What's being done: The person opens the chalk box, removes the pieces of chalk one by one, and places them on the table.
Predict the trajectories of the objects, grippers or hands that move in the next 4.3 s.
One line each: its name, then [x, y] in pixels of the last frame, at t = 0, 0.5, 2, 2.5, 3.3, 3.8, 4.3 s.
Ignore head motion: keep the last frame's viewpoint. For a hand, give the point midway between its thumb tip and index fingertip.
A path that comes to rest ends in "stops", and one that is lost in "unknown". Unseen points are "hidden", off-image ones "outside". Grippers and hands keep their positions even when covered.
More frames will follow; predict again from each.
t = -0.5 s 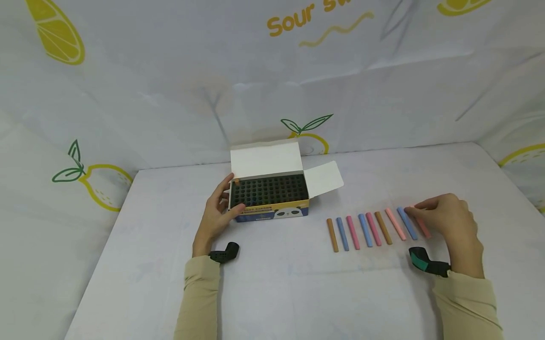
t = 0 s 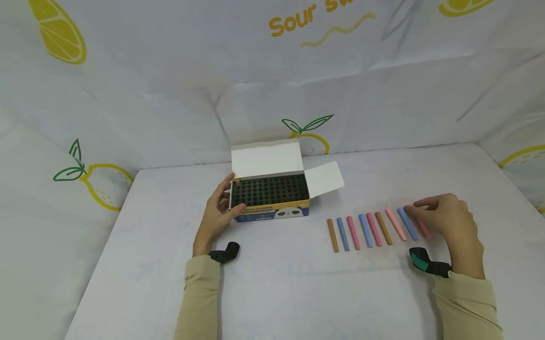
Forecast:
brown chalk stick: [238, 182] [238, 182] [238, 182] [237, 181] [237, 180] [236, 173] [233, 170]
right hand: [422, 209] [415, 199] [264, 168] [240, 180] [240, 180] [238, 170] [235, 167]

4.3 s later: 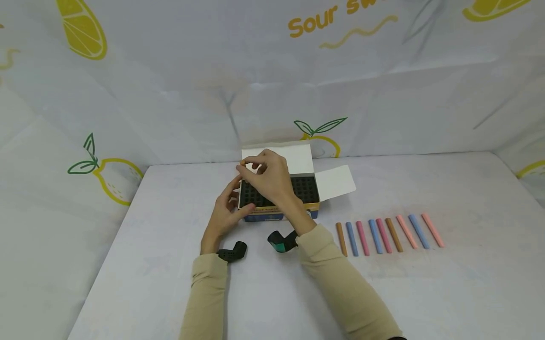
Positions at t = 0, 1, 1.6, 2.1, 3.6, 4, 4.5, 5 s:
brown chalk stick: [244, 170] [286, 195] [316, 207] [347, 213] [455, 231] [453, 227] [450, 232] [447, 231]
right hand: [246, 167] [288, 193] [319, 204] [350, 213] [465, 219] [459, 213] [452, 217] [450, 217]

